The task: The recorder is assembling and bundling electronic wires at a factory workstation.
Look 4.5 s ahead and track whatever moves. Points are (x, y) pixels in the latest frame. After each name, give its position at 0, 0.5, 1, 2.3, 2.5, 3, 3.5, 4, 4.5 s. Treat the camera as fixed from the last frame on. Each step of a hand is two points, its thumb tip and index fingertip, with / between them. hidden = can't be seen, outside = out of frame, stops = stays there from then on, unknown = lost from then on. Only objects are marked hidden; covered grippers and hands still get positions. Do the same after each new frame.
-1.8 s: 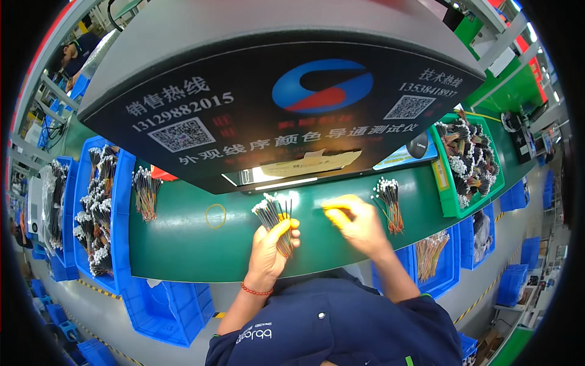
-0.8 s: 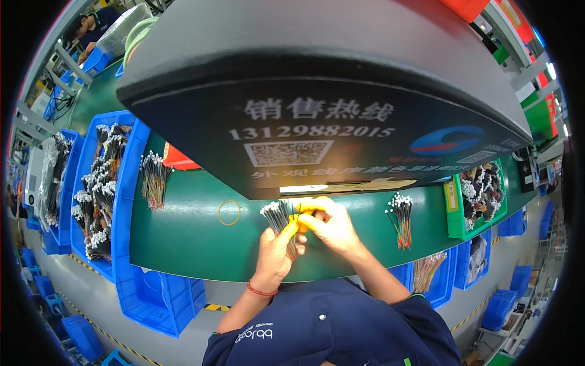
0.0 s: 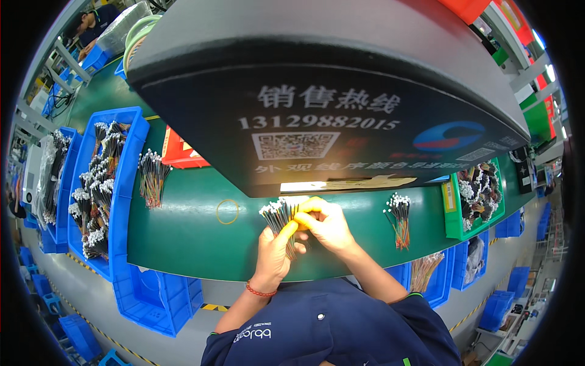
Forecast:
single wire with white connector: hidden (319, 219) (303, 215) hidden hidden hidden hidden hidden hidden
right hand: (298, 215)/(297, 213) (317, 194)/(314, 199) (307, 202)/(305, 208) (319, 192)/(318, 199) (303, 211)/(303, 211) (317, 195)/(315, 200) (300, 212)/(298, 212) (318, 192)/(314, 198) (314, 195)/(308, 203)

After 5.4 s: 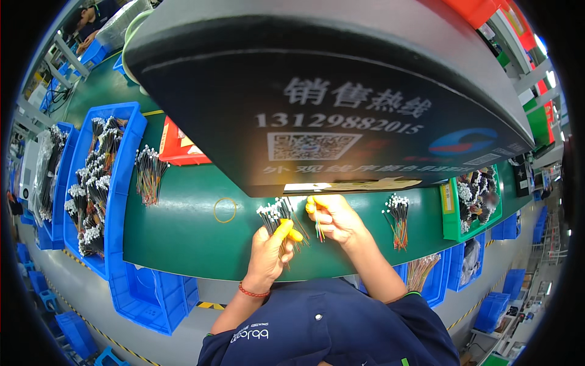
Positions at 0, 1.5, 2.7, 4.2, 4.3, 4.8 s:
single wire with white connector: (318, 220) (313, 235) (314, 217) hidden hidden hidden
single wire with white connector: hidden hidden hidden hidden (301, 216) (319, 218)
right hand: (314, 194)/(310, 206) (310, 211)/(309, 219) (316, 190)/(312, 198) (299, 213)/(295, 206) (305, 208)/(302, 204) (317, 192)/(312, 201)

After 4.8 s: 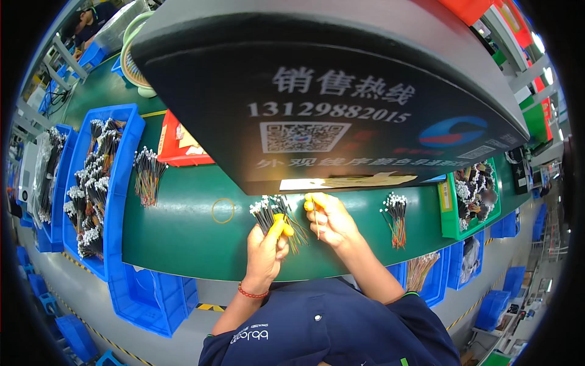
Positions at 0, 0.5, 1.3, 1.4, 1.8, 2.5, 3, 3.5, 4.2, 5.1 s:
right hand: (314, 192)/(309, 200) (314, 195)/(305, 197) (314, 189)/(309, 195) (315, 190)/(310, 196) (303, 203)/(299, 208) (298, 208)/(297, 211) (313, 190)/(308, 197) (312, 194)/(307, 203) (292, 216)/(292, 213) (301, 208)/(300, 207)

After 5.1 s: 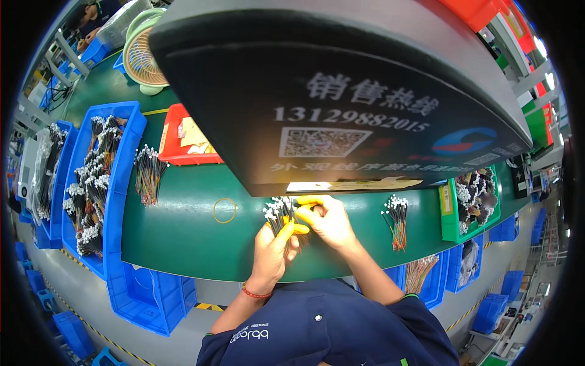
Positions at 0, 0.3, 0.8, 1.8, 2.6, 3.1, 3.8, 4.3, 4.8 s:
right hand: (303, 209)/(302, 208) (313, 194)/(310, 203) (314, 193)/(314, 201) (317, 193)/(312, 200) (313, 192)/(309, 199) (294, 217)/(292, 214) (298, 215)/(299, 210) (316, 194)/(312, 202) (296, 222)/(294, 215)

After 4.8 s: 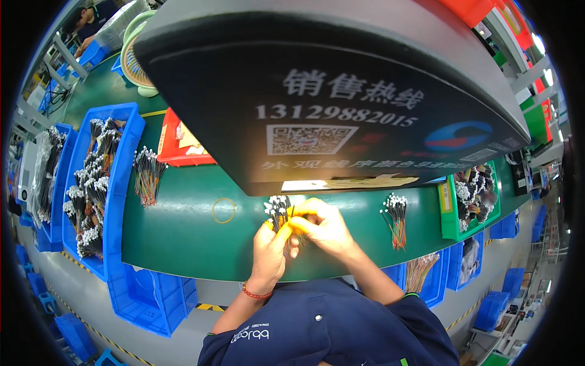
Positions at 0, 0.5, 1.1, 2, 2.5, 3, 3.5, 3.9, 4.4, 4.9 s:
single wire with white connector: hidden hidden hidden (294, 210) (323, 208) (303, 220) hidden hidden hidden hidden
right hand: (295, 221)/(294, 214) (315, 191)/(314, 200) (315, 193)/(311, 200) (297, 212)/(294, 215) (315, 190)/(313, 198) (311, 196)/(305, 206) (318, 191)/(312, 198) (295, 209)/(293, 214) (314, 191)/(310, 197) (302, 200)/(299, 204)

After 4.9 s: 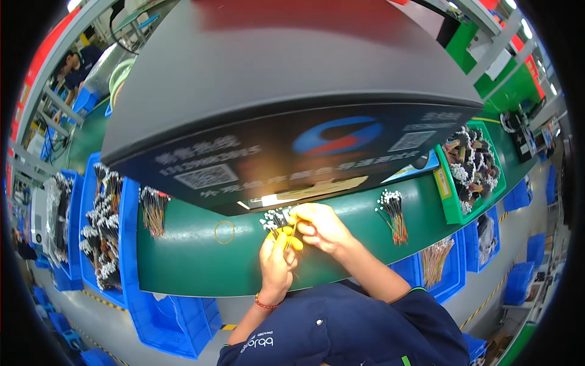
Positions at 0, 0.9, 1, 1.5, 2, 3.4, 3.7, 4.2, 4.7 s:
bundle of wires with white connectors: (275, 232) (254, 240) (252, 237) (279, 229) (272, 234) (281, 232) (278, 232) (282, 230) (277, 233)
single wire with white connector: hidden hidden hidden hidden hidden (288, 227) (307, 226) hidden hidden
left hand: (282, 233)/(289, 230) (260, 249)/(264, 242) (260, 245)/(262, 240) (286, 231)/(291, 229) (281, 236)/(285, 235) (289, 234)/(291, 231) (281, 234)/(285, 231) (285, 234)/(291, 231) (279, 236)/(290, 231)
right hand: (296, 212)/(294, 217) (280, 223)/(278, 222) (282, 225)/(280, 222) (295, 227)/(293, 225) (308, 204)/(307, 213) (292, 231)/(294, 227) (308, 203)/(306, 211) (295, 223)/(294, 216) (310, 196)/(305, 205)

